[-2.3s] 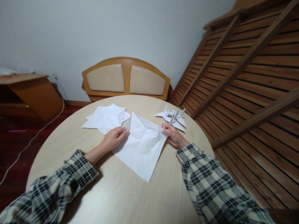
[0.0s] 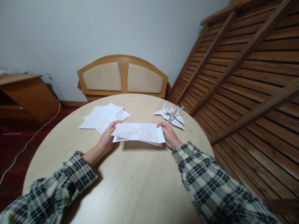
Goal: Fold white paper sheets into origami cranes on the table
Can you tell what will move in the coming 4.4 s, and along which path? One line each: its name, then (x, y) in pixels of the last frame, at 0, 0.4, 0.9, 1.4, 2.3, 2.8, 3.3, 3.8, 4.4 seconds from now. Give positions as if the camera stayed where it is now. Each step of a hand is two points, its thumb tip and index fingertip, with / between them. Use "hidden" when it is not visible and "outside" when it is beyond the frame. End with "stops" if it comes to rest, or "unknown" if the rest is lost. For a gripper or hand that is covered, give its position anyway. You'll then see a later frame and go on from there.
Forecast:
creased white paper sheet: (139, 133) (136, 128) (132, 135) (136, 143) (135, 143) (134, 145) (135, 135) (129, 129) (126, 126)
left hand: (120, 126)/(121, 123) (120, 125)/(129, 126) (127, 131)/(128, 129) (131, 139)/(134, 135) (134, 142)/(137, 135) (134, 144)/(137, 139) (132, 135)/(133, 137) (127, 129)/(126, 133) (124, 128)/(123, 129)
right hand: (157, 128)/(158, 127) (157, 127)/(156, 127) (153, 133)/(147, 134) (147, 135)/(140, 139) (150, 131)/(142, 131) (156, 125)/(148, 122) (153, 128)/(144, 126) (147, 137)/(138, 138) (149, 132)/(148, 144)

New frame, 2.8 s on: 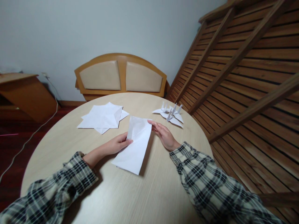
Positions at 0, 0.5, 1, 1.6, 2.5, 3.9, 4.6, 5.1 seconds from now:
creased white paper sheet: (134, 144) (135, 134) (128, 128) (125, 125) (134, 132) (126, 123) stops
left hand: (133, 143)/(137, 138) (131, 134)/(132, 136) (126, 128)/(125, 132) (123, 127)/(122, 129) (125, 128)/(127, 133) (129, 132)/(131, 136) (129, 135)/(129, 139) (131, 135)/(130, 143)
right hand: (155, 124)/(148, 121) (153, 126)/(144, 125) (146, 136)/(137, 137) (149, 131)/(147, 142) (153, 125)/(153, 126) (150, 131)/(151, 116) (150, 135)/(144, 131) (149, 133)/(146, 132)

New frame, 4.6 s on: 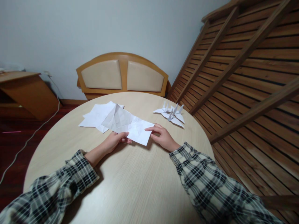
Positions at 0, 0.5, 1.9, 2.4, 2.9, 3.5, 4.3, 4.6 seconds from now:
creased white paper sheet: (128, 125) (127, 124) (128, 121) (128, 121) (128, 121) (132, 124) (137, 128) (137, 128)
left hand: (130, 134)/(130, 138) (131, 134)/(130, 142) (131, 130)/(135, 142) (132, 133)/(135, 139) (132, 131)/(134, 135) (133, 133)/(132, 138) (139, 136)/(138, 136) (139, 137)/(137, 140)
right hand: (150, 134)/(145, 131) (150, 133)/(146, 132) (149, 130)/(149, 129) (149, 131)/(151, 128) (147, 134)/(148, 126) (143, 140)/(142, 130) (144, 131)/(144, 137) (145, 130)/(145, 137)

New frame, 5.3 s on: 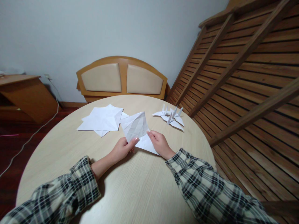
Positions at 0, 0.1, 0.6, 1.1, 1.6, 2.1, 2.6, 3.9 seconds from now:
creased white paper sheet: (137, 131) (137, 131) (134, 128) (130, 125) (129, 125) (133, 123) (132, 126) (136, 126)
left hand: (139, 139)/(134, 150) (138, 138)/(134, 151) (135, 136)/(132, 148) (132, 134)/(129, 145) (131, 133)/(129, 145) (124, 128)/(118, 121) (132, 140)/(140, 127) (127, 133)/(131, 126)
right hand: (147, 132)/(150, 140) (147, 131)/(150, 140) (146, 135)/(147, 138) (146, 136)/(148, 139) (149, 132)/(150, 141) (151, 131)/(151, 138) (148, 133)/(147, 139) (148, 134)/(147, 124)

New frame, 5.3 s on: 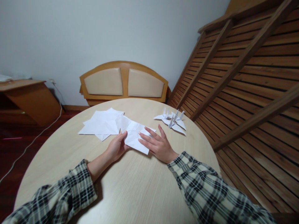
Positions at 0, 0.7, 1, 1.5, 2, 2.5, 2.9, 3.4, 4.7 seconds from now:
creased white paper sheet: (136, 134) (136, 135) (136, 134) (136, 132) (140, 132) (138, 131) (137, 133) (133, 129) (137, 129)
left hand: (128, 132)/(132, 129) (131, 132)/(135, 129) (132, 133)/(136, 130) (134, 134)/(138, 134) (140, 144)/(144, 135) (139, 138)/(141, 137) (139, 138)/(138, 138) (134, 133)/(129, 139) (129, 131)/(127, 137)
right hand: (146, 145)/(138, 141) (145, 149)/(138, 146) (147, 147)/(139, 143) (147, 142)/(146, 141) (147, 137)/(149, 138) (147, 132)/(149, 127) (141, 138)/(148, 142) (144, 137)/(148, 144) (151, 134)/(148, 142)

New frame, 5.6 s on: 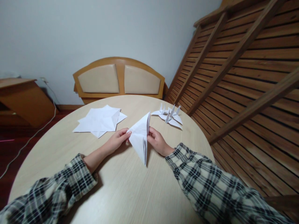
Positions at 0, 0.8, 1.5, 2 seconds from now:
creased white paper sheet: (141, 136) (140, 139) (145, 131) (143, 130)
left hand: (133, 132)/(129, 140) (135, 133)/(133, 135) (145, 148)/(139, 124) (134, 138)/(138, 124)
right hand: (144, 136)/(140, 132) (141, 142)/(135, 138) (141, 135)/(142, 132) (145, 134)/(142, 124)

